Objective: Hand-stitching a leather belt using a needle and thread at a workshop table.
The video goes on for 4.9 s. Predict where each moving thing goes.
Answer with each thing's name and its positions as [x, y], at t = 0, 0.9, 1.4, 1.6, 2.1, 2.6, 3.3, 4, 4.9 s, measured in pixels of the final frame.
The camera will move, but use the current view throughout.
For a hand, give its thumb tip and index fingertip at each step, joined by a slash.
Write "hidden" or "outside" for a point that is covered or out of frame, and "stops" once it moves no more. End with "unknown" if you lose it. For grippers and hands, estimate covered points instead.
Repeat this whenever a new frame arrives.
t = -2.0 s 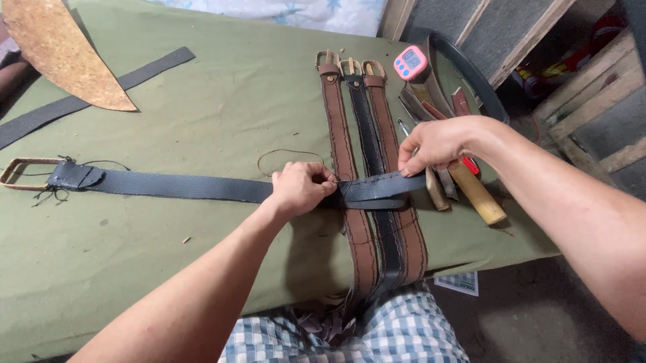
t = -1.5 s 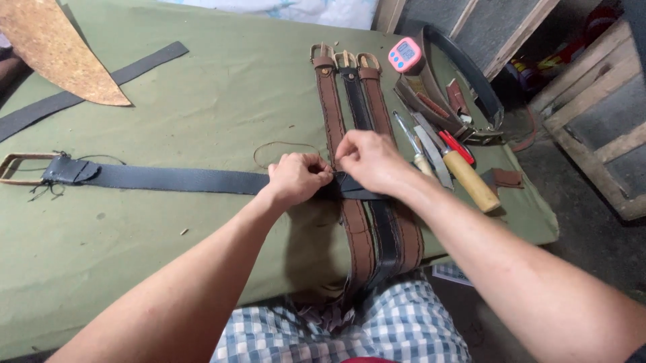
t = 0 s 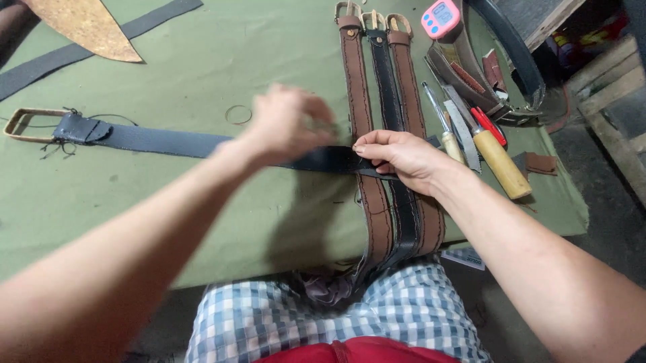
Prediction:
dark grey leather belt with brass buckle: [283, 161] [256, 151] [250, 151] [250, 151] [242, 150] [223, 146] [260, 152] stops
brown stitching thread: [247, 121] [257, 126] [255, 127] [254, 128] [252, 127] [324, 135] [299, 135] [340, 144] [310, 134]
left hand: [328, 135]/[330, 122] [345, 146]/[344, 144] [323, 149]/[321, 148] [320, 152]/[318, 151] [310, 142]/[311, 143] [294, 109]/[295, 110] [307, 115]/[314, 118] [335, 140]/[330, 144] [300, 109]/[312, 115]
right hand: [358, 151]/[355, 148] [372, 152]/[365, 142] [354, 154]/[353, 147] [354, 154]/[352, 147] [356, 150]/[349, 142] [350, 153]/[350, 144] [354, 152]/[354, 146] [356, 153]/[354, 145] [372, 155]/[369, 142]

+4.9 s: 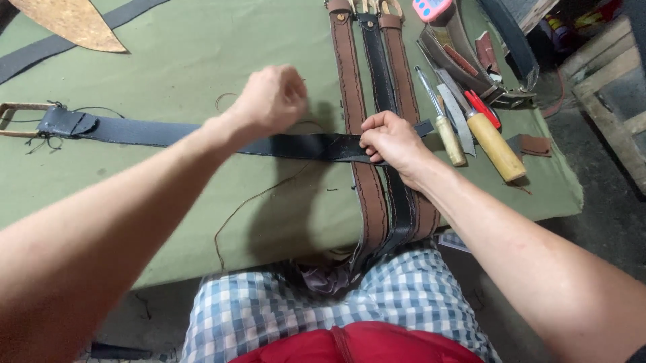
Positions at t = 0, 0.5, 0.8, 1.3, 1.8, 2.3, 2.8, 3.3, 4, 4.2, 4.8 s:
dark grey leather belt with brass buckle: [257, 145] [246, 142] [246, 142] [243, 142] stops
brown stitching thread: [303, 123] [249, 119] stops
awl with pale wooden handle: [448, 136] [448, 136] [448, 136] [448, 136] [448, 136] [448, 136] [448, 136] [448, 136] [448, 136] [448, 140] [415, 151]
left hand: [292, 97]/[304, 104] [330, 135]/[322, 132] [326, 144]/[321, 140] [321, 140]/[319, 138] [333, 132]/[327, 139] [329, 133]/[327, 140] [335, 137]/[330, 139] [332, 135]/[330, 142] [327, 136]/[331, 142] [332, 138]/[331, 138] [331, 138]/[331, 137]
right hand: [366, 143]/[363, 130] [354, 141]/[350, 132] [348, 144]/[347, 133] [351, 139]/[350, 134] [349, 142]/[348, 135] [336, 148]/[346, 160] [344, 161]/[342, 162] [352, 172]/[349, 172] [466, 122]/[470, 125] [443, 126]/[449, 120] [402, 118]/[393, 116]

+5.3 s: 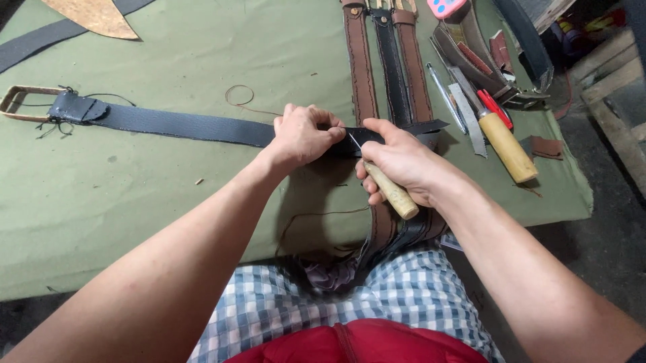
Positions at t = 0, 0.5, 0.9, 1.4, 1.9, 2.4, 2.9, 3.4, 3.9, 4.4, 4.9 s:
awl with pale wooden handle: [384, 183] [383, 180] [385, 180] [383, 180] [381, 177] [381, 172] [381, 174] [378, 168] [381, 174] [380, 182] [380, 182]
right hand: [365, 158]/[368, 126] [364, 154]/[364, 126] [365, 155]/[364, 127] [363, 155]/[363, 128] [362, 153]/[363, 127] [363, 150]/[364, 124] [361, 152]/[363, 124] [360, 147]/[364, 122] [359, 152]/[363, 125] [358, 151]/[356, 132] [355, 150]/[353, 133]

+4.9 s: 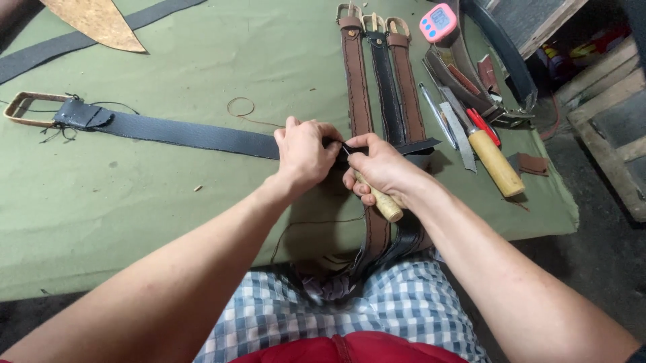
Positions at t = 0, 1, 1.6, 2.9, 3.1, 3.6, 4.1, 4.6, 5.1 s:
dark grey leather belt with brass buckle: [256, 144] [255, 145] [260, 147] [256, 146] [256, 146] [245, 142] [252, 143] [259, 146] [242, 142]
awl with pale wooden handle: [376, 193] [360, 195] [372, 194] [366, 184] [365, 193] [364, 187] [358, 187] [363, 184] [361, 172]
left hand: [337, 145]/[339, 144] [334, 141]/[335, 137] [339, 138]/[341, 133] [338, 147]/[339, 144] [336, 146]/[336, 142] [328, 123]/[336, 122] [340, 142]/[339, 136] [339, 137]/[338, 140] [327, 127]/[334, 120]
right hand: [352, 161]/[350, 146] [343, 158]/[358, 131] [358, 164]/[369, 120] [354, 155]/[360, 125] [353, 161]/[359, 132] [349, 153]/[360, 134] [344, 160]/[361, 128] [348, 166]/[361, 118] [346, 168]/[359, 129]

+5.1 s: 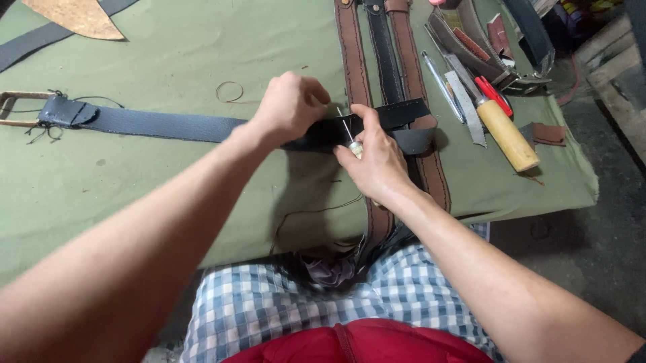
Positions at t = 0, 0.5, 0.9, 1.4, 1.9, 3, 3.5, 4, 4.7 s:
dark grey leather belt with brass buckle: [230, 130] [263, 138] [258, 136] [266, 134] [260, 134] [243, 129] stops
brown stitching thread: [248, 102] [240, 96] [320, 110] [335, 106] [329, 110] [256, 95] stops
awl with pale wooden handle: [358, 154] [363, 177] [364, 177] [369, 178] [367, 175] [364, 158] [374, 143] [362, 164] [364, 175]
left hand: [321, 108]/[328, 99] [326, 110]/[324, 107] [315, 107]/[324, 110] [343, 99]/[349, 97] [323, 109]/[321, 113] [335, 114]/[335, 110] [331, 114]/[330, 111] stops
right hand: [342, 151]/[355, 107] [348, 140]/[356, 114] [351, 136]/[355, 113] [356, 136]/[360, 110] [357, 136]/[358, 111] [351, 129]/[346, 116] [358, 126]/[341, 120] [341, 142]/[340, 123] [343, 147]/[356, 108]

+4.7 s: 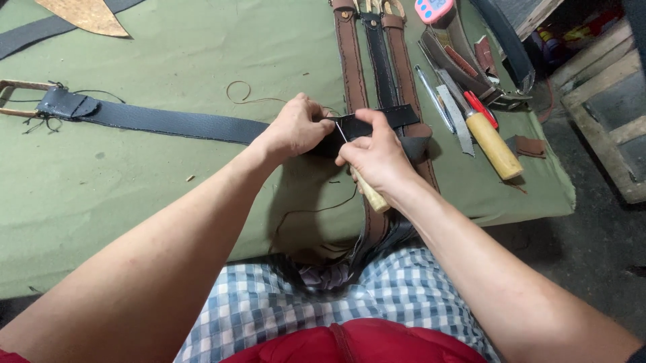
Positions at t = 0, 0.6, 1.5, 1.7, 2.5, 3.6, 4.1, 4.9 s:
awl with pale wooden handle: [363, 182] [368, 170] [369, 183] [367, 181] [393, 154] [365, 190] [370, 178] [367, 177]
right hand: [345, 154]/[357, 118] [353, 145]/[344, 125] [349, 151]/[342, 123] [350, 153]/[342, 124] [367, 133]/[354, 123] [345, 159]/[353, 129] [345, 144]/[349, 138] [352, 141]/[342, 144]

